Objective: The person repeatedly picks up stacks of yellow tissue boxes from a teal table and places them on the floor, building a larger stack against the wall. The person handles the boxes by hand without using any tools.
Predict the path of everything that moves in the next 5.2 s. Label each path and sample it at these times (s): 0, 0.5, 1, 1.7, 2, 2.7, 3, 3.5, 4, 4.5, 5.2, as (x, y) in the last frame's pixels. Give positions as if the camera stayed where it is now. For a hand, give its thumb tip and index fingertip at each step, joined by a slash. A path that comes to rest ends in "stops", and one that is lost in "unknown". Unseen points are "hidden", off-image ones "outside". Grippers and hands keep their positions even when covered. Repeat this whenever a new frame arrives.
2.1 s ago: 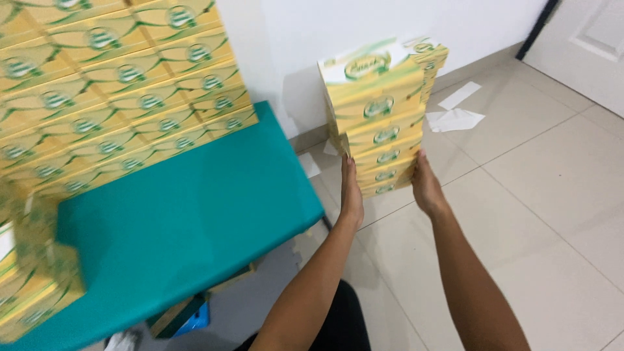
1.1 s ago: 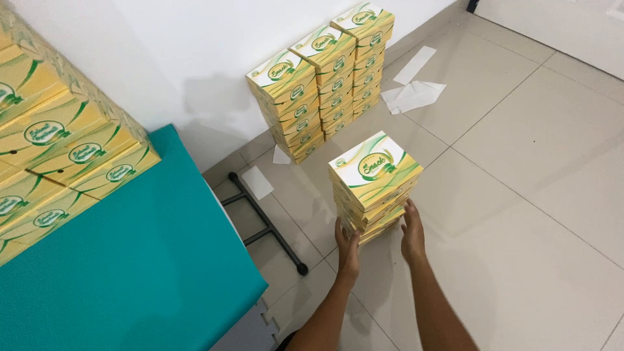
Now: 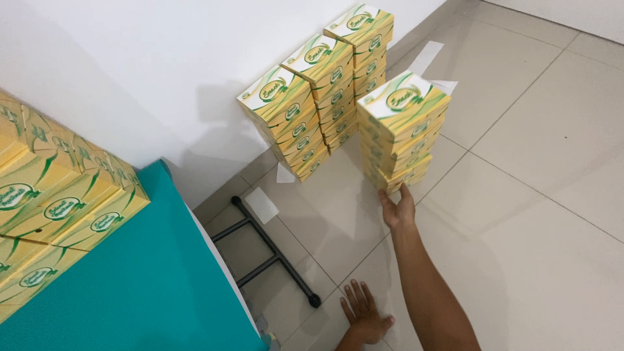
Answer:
stack of five yellow boxes: (402, 132) (403, 95) (404, 87) (398, 85) stops
left hand: (395, 319)/(363, 285) (398, 316)/(363, 283) (403, 314)/(363, 284) (399, 320)/(370, 286) (397, 294)/(373, 258) outside outside outside unknown
right hand: (398, 185)/(400, 183) (401, 146)/(397, 148) (396, 130)/(394, 133) (371, 202)/(381, 195) (404, 223)/(417, 200) outside outside outside unknown

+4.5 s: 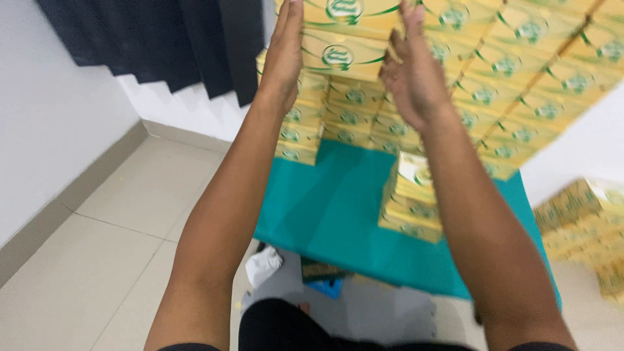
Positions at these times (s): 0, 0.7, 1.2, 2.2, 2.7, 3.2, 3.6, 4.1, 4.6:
stack of three yellow boxes: (411, 200) (411, 200) (411, 200) (439, 222) outside outside outside outside (586, 346)
stack of two yellow boxes: (343, 34) (488, 138) (497, 140) (505, 145) outside outside outside outside outside
left hand: (295, 3)/outside (445, 167)/(416, 143) (457, 146)/(430, 112) (442, 189)/(429, 184) outside/(617, 254) (620, 332)/(587, 315) outside/(579, 336) outside/(537, 338) outside
right hand: (421, 24)/(408, 4) (562, 194)/(518, 171) (549, 159)/(551, 132) (527, 223)/(493, 211) outside outside outside outside outside

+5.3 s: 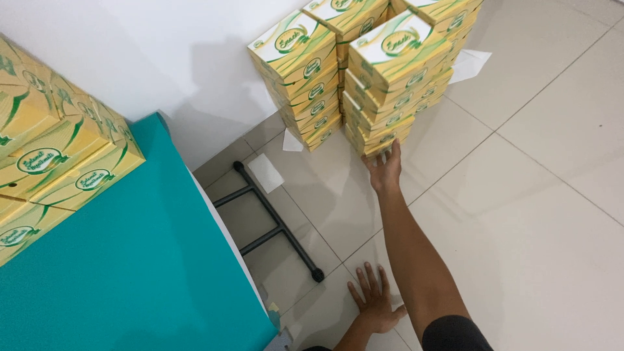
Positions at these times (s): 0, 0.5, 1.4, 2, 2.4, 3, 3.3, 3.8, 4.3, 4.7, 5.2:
stack of three yellow boxes: (380, 125) (376, 115) (365, 163) stops
stack of two yellow boxes: (398, 59) (394, 47) (387, 49) stops
stack of four yellow boxes: outside outside outside outside outside outside outside (53, 271) stops
left hand: (412, 307)/(381, 267) (413, 308)/(383, 269) (349, 343)/(354, 307) outside outside outside outside outside outside outside outside
right hand: (398, 140)/(392, 138) (395, 125)/(389, 125) (361, 241)/(362, 206) outside outside outside outside outside unknown

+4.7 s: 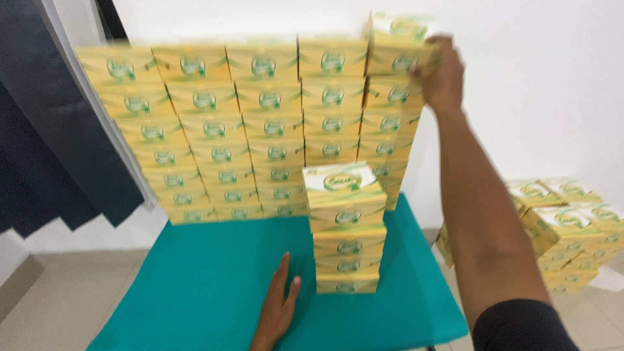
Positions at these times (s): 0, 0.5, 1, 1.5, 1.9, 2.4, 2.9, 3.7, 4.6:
stack of four yellow boxes: (346, 229) (346, 229) (346, 229) (346, 229) (346, 229) (365, 239) (508, 282) outside outside
single yellow box: (403, 47) (411, 34) (345, 169) (357, 166) (356, 171) (374, 182) (549, 205) (563, 334) outside
left hand: (302, 275)/(288, 253) (302, 276)/(291, 253) (301, 206)/(287, 186) (320, 195)/(311, 180) (298, 210)/(291, 200) (326, 243)/(333, 236) (477, 271)/(467, 259) outside/(488, 344) (529, 323)/(508, 327)
right hand: (414, 70)/(426, 45) (422, 71)/(441, 44) (364, 194)/(376, 157) (390, 199)/(402, 177) (417, 217)/(419, 201) (413, 252)/(392, 244) (591, 307)/(547, 286) outside outside/(622, 349)

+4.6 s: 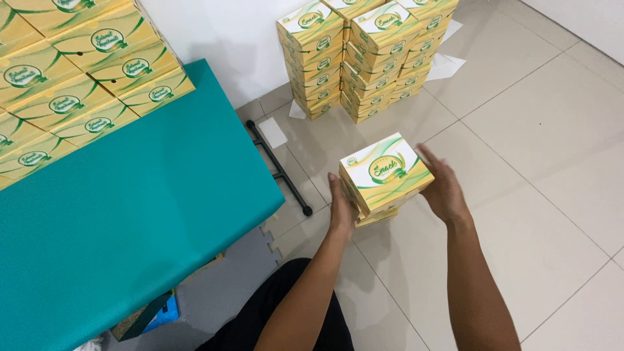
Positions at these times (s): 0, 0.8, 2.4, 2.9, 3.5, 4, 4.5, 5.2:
stack of four yellow boxes: (372, 207) (355, 167) (344, 98) stops
single yellow box: (386, 174) (371, 128) (347, 52) stops
stack of six yellow boxes: (122, 49) (122, 49) (122, 49) (122, 49) (122, 49) (122, 49) (122, 49) outside
left hand: (331, 170)/(333, 173) (335, 146)/(332, 160) (385, 277)/(378, 246) (392, 279)/(379, 237) (387, 270)/(384, 245) (227, 300)/(232, 286) (120, 152)/(124, 142) (163, 104)/(137, 102)
right hand: (444, 158)/(422, 146) (381, 160)/(385, 172) (313, 118)/(315, 117) (322, 97)/(319, 93) (322, 82)/(320, 78) (216, 181)/(215, 168) (173, 104)/(196, 75) (193, 81)/(200, 66)

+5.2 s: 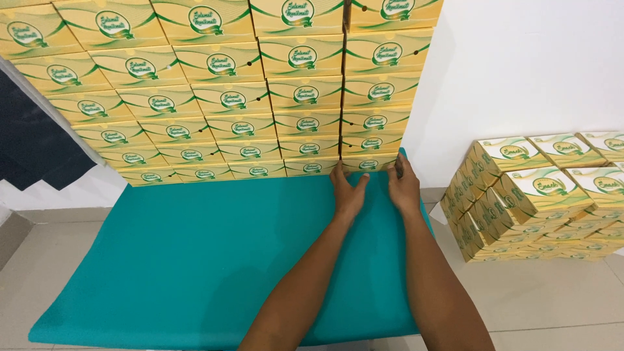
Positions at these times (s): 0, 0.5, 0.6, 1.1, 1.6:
stack of six yellow boxes: (382, 88) (392, 87) (398, 88) (359, 150) (255, 177)
left hand: (366, 175)/(340, 162) (370, 184)/(349, 172) (370, 190)/(350, 178) (328, 261)/(307, 242) (247, 301)/(231, 278)
right hand: (392, 165)/(400, 155) (392, 169)/(405, 160) (396, 180)/(410, 172) (348, 274)/(376, 251) (269, 311)/(302, 277)

